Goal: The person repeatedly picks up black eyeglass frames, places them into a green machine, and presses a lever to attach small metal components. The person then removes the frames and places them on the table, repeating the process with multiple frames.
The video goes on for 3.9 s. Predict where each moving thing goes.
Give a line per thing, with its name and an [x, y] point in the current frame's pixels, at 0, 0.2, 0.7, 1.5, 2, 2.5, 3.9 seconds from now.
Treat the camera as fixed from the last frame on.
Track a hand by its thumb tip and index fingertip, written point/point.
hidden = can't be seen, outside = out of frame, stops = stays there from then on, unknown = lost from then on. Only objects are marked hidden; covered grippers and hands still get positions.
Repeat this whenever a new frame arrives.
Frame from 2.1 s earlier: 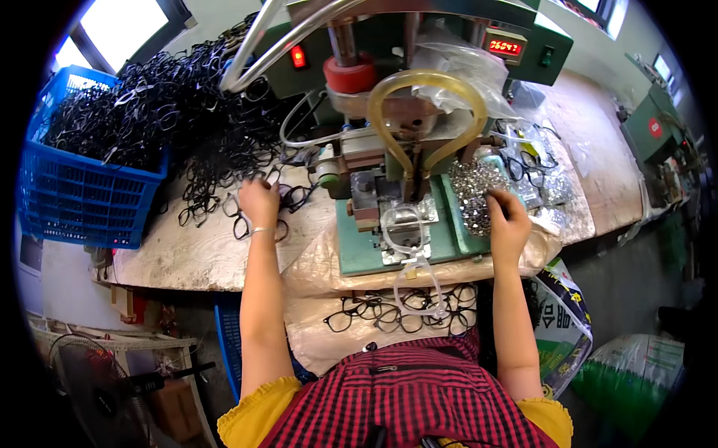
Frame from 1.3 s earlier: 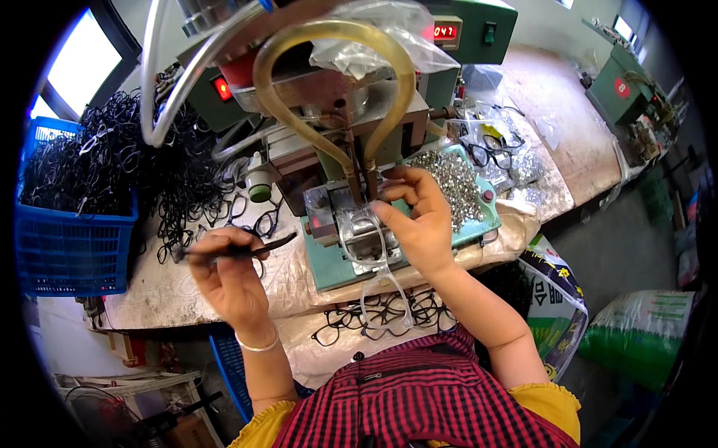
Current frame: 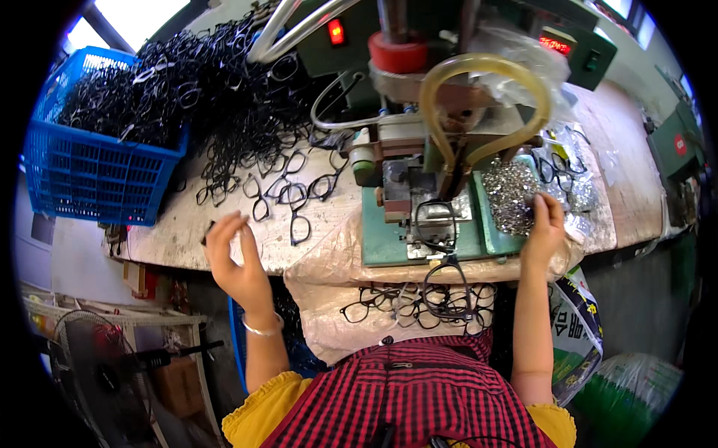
black eyeglass frame: [298, 213] [298, 213] [288, 210] [328, 169] [438, 255] [444, 259] hidden
black eyeglass frame: [311, 192] [311, 192] [311, 192] [311, 192] [311, 192] [311, 192] [327, 155]
left hand: [245, 228]/[244, 219] [283, 196]/[280, 195] [271, 195]/[276, 197] [308, 169]/[318, 153] [434, 274]/[448, 263] [256, 236]/[254, 229] [321, 167]/[326, 165]
right hand: [538, 198]/[536, 194] [508, 177]/[510, 171] [520, 229]/[522, 220] [442, 207]/[462, 161] [504, 206]/[507, 197] [541, 207]/[542, 199] [444, 196]/[465, 157]

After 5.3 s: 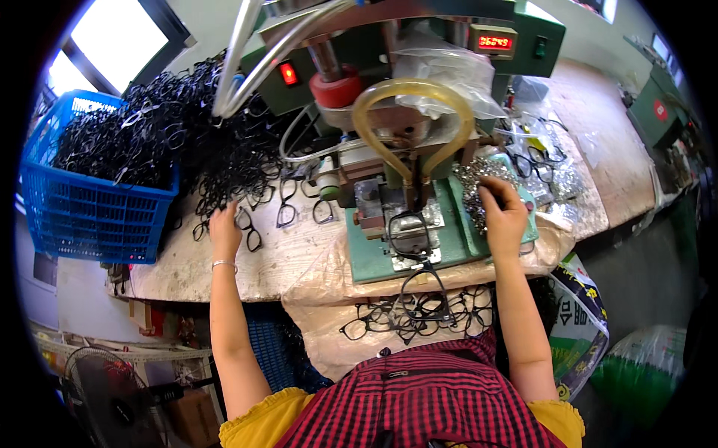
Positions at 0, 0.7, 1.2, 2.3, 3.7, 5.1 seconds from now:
black eyeglass frame: [247, 228] [292, 212] [285, 214] [425, 267] [425, 267] hidden
black eyeglass frame: [286, 202] [286, 202] [286, 202] [286, 202] [331, 239] [425, 270]
left hand: [230, 220]/[236, 205] [293, 216]/[296, 210] [320, 216]/[313, 200] [268, 229]/[262, 214] [349, 235]/[357, 230] [301, 223]/[308, 205]
right hand: [482, 191]/[484, 182] [436, 199]/[446, 180] [421, 218]/[436, 178] [502, 194]/[503, 189] [429, 220]/[438, 183] [517, 213]/[517, 203]

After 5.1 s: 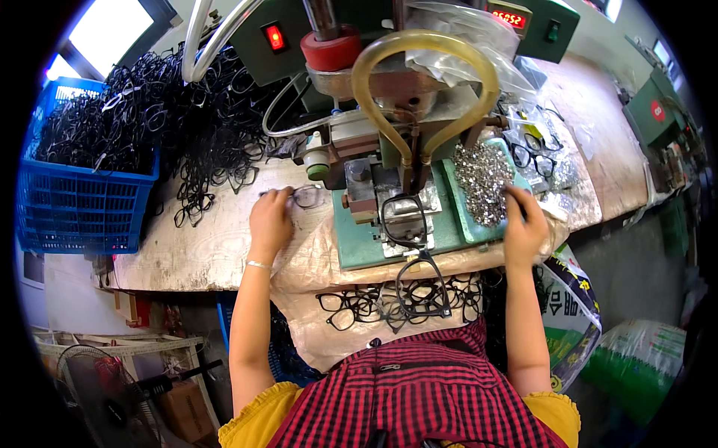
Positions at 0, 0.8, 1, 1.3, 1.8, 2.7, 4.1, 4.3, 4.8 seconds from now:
black eyeglass frame: [292, 197] [253, 214] [263, 174] [253, 236] [400, 255] [487, 258] hidden hidden hidden
bunch of black eyeglass frames: [196, 202] [196, 202] [196, 202] [196, 202] [196, 202] [190, 200] [254, 195] [228, 200] [228, 200]
black eyeglass frame: hidden hidden hidden hidden hidden hidden hidden [247, 202] [420, 245]
left hand: [281, 208]/[288, 189] [245, 224]/[247, 209] [265, 187]/[268, 162] [275, 236]/[282, 218] [402, 273]/[424, 259] [193, 207]/[187, 191] [213, 158]/[223, 164] [241, 195]/[242, 195] [404, 270]/[423, 258]
right hand: [510, 198]/[510, 187] [419, 187]/[437, 156] [407, 189]/[423, 154] [422, 207]/[429, 159] [488, 192]/[496, 180] [511, 189]/[514, 183] [411, 188]/[426, 153] [443, 203]/[447, 169] [482, 194]/[485, 186]

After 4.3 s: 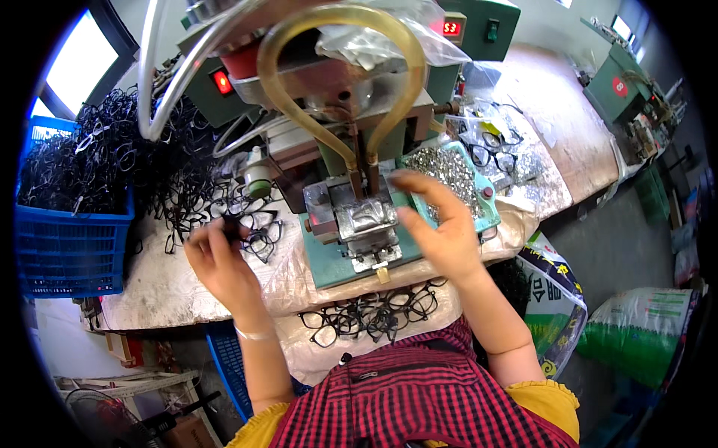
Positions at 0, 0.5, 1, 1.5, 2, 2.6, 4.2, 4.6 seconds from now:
black eyeglass frame: [219, 233] [382, 257] [377, 268] [377, 268] [377, 268] hidden hidden hidden
black eyeglass frame: hidden hidden hidden [246, 199] [247, 202] [261, 258] [394, 260] [394, 260]
left hand: [213, 227]/[214, 227] [372, 282]/[386, 269] [219, 298]/[208, 286] [259, 213]/[252, 196] [259, 207]/[258, 199] [269, 250]/[290, 247] unknown
right hand: [402, 214]/[402, 181] [444, 198]/[447, 190] [482, 190]/[484, 186] [452, 192]/[454, 184] [382, 199]/[389, 176] [371, 220]/[382, 171] [444, 178]/[447, 174] [456, 193]/[459, 187]

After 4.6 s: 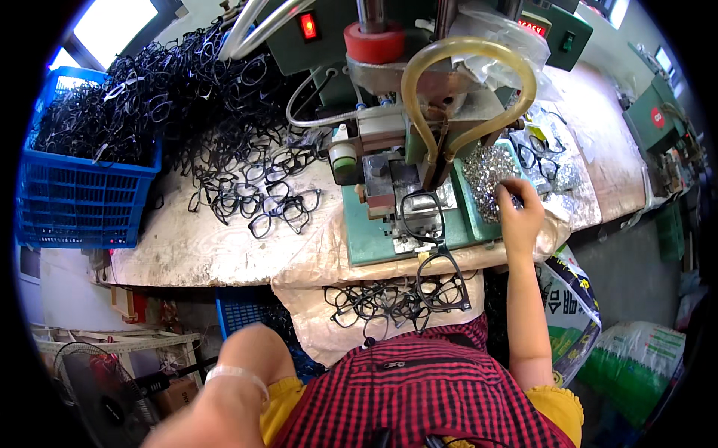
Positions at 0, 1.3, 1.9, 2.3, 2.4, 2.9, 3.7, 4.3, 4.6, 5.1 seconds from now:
black eyeglass frame: hidden [363, 237] [306, 153] [440, 249] [440, 249] [456, 262] [456, 262] [456, 262] hidden hidden
strip of grayish finger tape: hidden hidden hidden hidden hidden [459, 254] [474, 224] [420, 267] [243, 193] [321, 89]
left hand: outside [332, 267]/[340, 228] [313, 174]/[320, 153] [426, 264]/[442, 253] [427, 263]/[443, 252] [448, 287]/[448, 239] [420, 349]/[390, 306] [394, 240]/[405, 243] [240, 197]/[256, 188] [322, 86]/[326, 94]
right hand: [502, 189]/[505, 184] [418, 188]/[440, 146] [426, 187]/[448, 146] [513, 178]/[525, 156] [516, 192]/[521, 176] [484, 280]/[483, 289] [504, 271]/[506, 216] [454, 324]/[458, 295] [509, 225]/[509, 210] [509, 185]/[515, 181]

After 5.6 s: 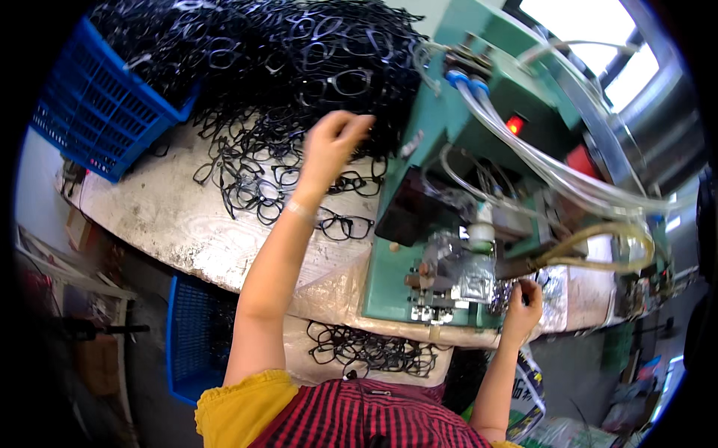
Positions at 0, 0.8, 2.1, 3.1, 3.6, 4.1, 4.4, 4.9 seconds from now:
black eyeglass frame: [334, 86] [390, 393] [458, 324] [443, 326] [443, 326] hidden hidden hidden
black eyeglass frame: [342, 225] [342, 225] [342, 225] [342, 225] [325, 228] [425, 346] [428, 305] [424, 310]
left hand: [372, 133]/[365, 137] [449, 384]/[444, 325] [475, 313]/[475, 325] [341, 267]/[347, 261] [330, 229]/[331, 226] [444, 353]/[451, 345] [441, 337]/[457, 334] [317, 309]/[316, 288]
right hand: [517, 287]/[520, 285] [479, 279]/[496, 258] [517, 284]/[518, 285] [510, 325]/[514, 319] [479, 275]/[496, 255] [484, 292]/[498, 262] [492, 287]/[497, 281] [515, 284]/[518, 278]

